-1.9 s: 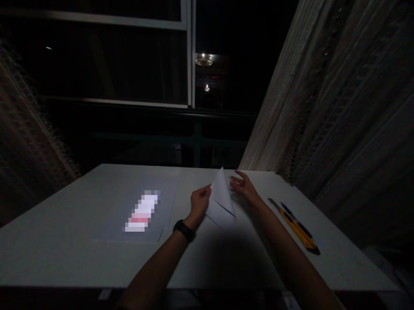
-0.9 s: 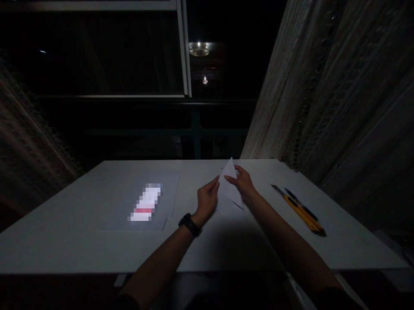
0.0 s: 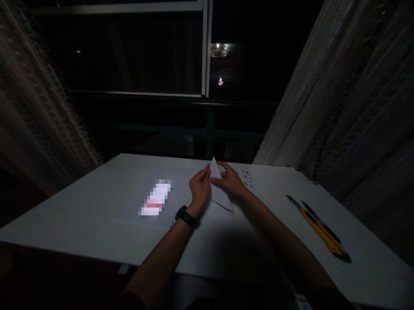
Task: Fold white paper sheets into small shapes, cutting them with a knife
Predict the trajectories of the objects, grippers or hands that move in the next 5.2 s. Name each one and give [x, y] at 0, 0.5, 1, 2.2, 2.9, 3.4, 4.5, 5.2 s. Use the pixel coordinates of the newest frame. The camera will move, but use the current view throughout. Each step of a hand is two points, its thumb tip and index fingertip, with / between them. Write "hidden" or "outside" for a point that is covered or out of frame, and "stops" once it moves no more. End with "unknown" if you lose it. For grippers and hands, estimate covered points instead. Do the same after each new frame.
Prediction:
folded white paper sheet: [219, 195] [226, 192] [228, 194] [230, 195] stops
left hand: [211, 172]/[211, 165] [220, 175]/[222, 167] [223, 177]/[226, 169] [226, 178]/[226, 170] [226, 177]/[226, 169] [226, 177]/[227, 170] stops
right hand: [211, 181]/[214, 163] [220, 167]/[222, 167] [226, 164]/[227, 164] [224, 166]/[228, 169] [227, 164]/[231, 169] [228, 164]/[232, 167] [228, 162]/[232, 166] [230, 162]/[236, 165]

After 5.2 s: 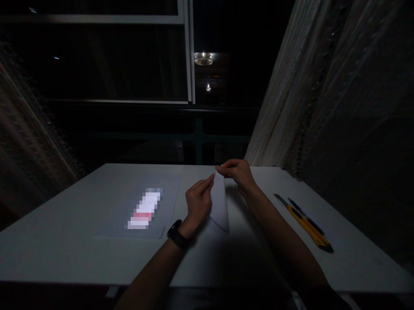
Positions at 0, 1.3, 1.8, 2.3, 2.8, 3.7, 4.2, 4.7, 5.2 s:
left hand: [213, 184]/[216, 175] [214, 185]/[218, 176] [214, 185]/[217, 176] [214, 185]/[217, 176] [214, 184]/[217, 176] [209, 181]/[211, 174] [206, 180]/[207, 173] [209, 181]/[210, 175] [218, 186]/[221, 184]
right hand: [215, 167]/[222, 169] [217, 168]/[222, 171] [217, 167]/[222, 169] [216, 166]/[222, 170] [216, 165]/[221, 169] [212, 171]/[217, 177] [211, 171]/[214, 178] [214, 178]/[217, 185] [222, 184]/[226, 191]

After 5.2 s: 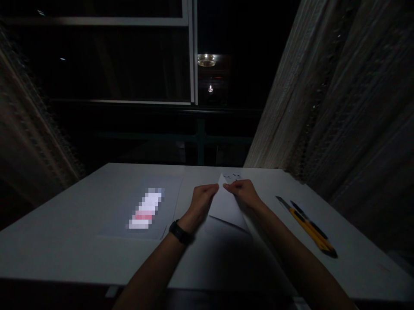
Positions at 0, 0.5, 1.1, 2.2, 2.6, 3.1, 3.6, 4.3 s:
folded white paper sheet: [225, 207] [226, 205] [227, 205] [223, 205] [222, 205] [221, 204] [220, 202] [217, 200]
left hand: [220, 188]/[223, 186] [220, 188]/[220, 181] [220, 189]/[219, 183] [218, 186]/[218, 180] [216, 186]/[216, 179] [216, 185]/[215, 179] [214, 184]/[213, 177] [215, 183]/[215, 187]

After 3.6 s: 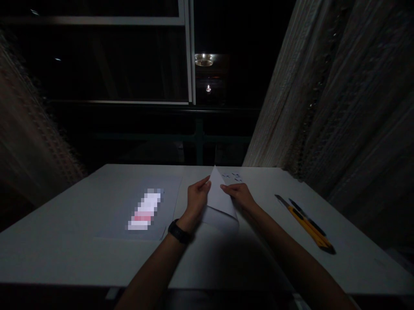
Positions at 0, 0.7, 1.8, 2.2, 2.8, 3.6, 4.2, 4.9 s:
folded white paper sheet: [219, 201] [217, 200] [212, 201] [212, 202] [210, 203] [209, 201] [211, 200] [223, 219]
left hand: [213, 183]/[212, 177] [214, 183]/[214, 187] [208, 179]/[208, 183] [208, 179]/[208, 183] [203, 177]/[203, 181] [201, 177]/[200, 180] [203, 177]/[203, 181] [219, 201]/[220, 196]
right hand: [221, 187]/[222, 196] [221, 189]/[225, 199] [220, 191]/[226, 200] [220, 191]/[229, 201] [219, 195]/[229, 204] [222, 197]/[231, 206] [228, 182]/[231, 196] [219, 209]/[231, 210]

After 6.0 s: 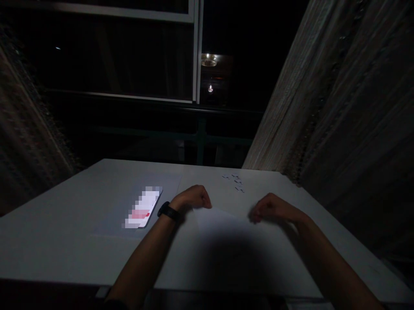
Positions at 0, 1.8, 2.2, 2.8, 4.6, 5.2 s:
folded white paper sheet: [223, 224] [231, 228] [232, 229] [229, 219] [231, 233] [227, 195]
left hand: [209, 208]/[212, 208] [209, 213]/[204, 216] unknown
right hand: [254, 214]/[253, 220] [238, 221]/[242, 224] [231, 220]/[234, 222] [249, 201]/[246, 203] unknown

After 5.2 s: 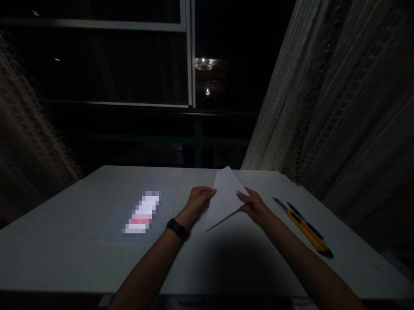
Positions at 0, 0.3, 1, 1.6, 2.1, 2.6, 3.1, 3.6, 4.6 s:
folded white paper sheet: [225, 196] [225, 204] [227, 202] [226, 200] [226, 199] [225, 196] [225, 195] [223, 192] [224, 186]
left hand: [218, 190]/[216, 193] [217, 191]/[215, 192] [219, 197]/[217, 197] [218, 195]/[216, 195] [216, 192]/[215, 192] [218, 192]/[215, 188] [219, 193]/[215, 190] [225, 198]/[223, 191] [229, 205]/[228, 196]
right hand: [240, 193]/[235, 189] [235, 200]/[232, 195] [235, 204]/[233, 200] [239, 200]/[236, 199] [238, 195]/[243, 201] [237, 197]/[242, 200] [237, 196]/[242, 199] [236, 194]/[239, 200] [237, 191]/[238, 198]

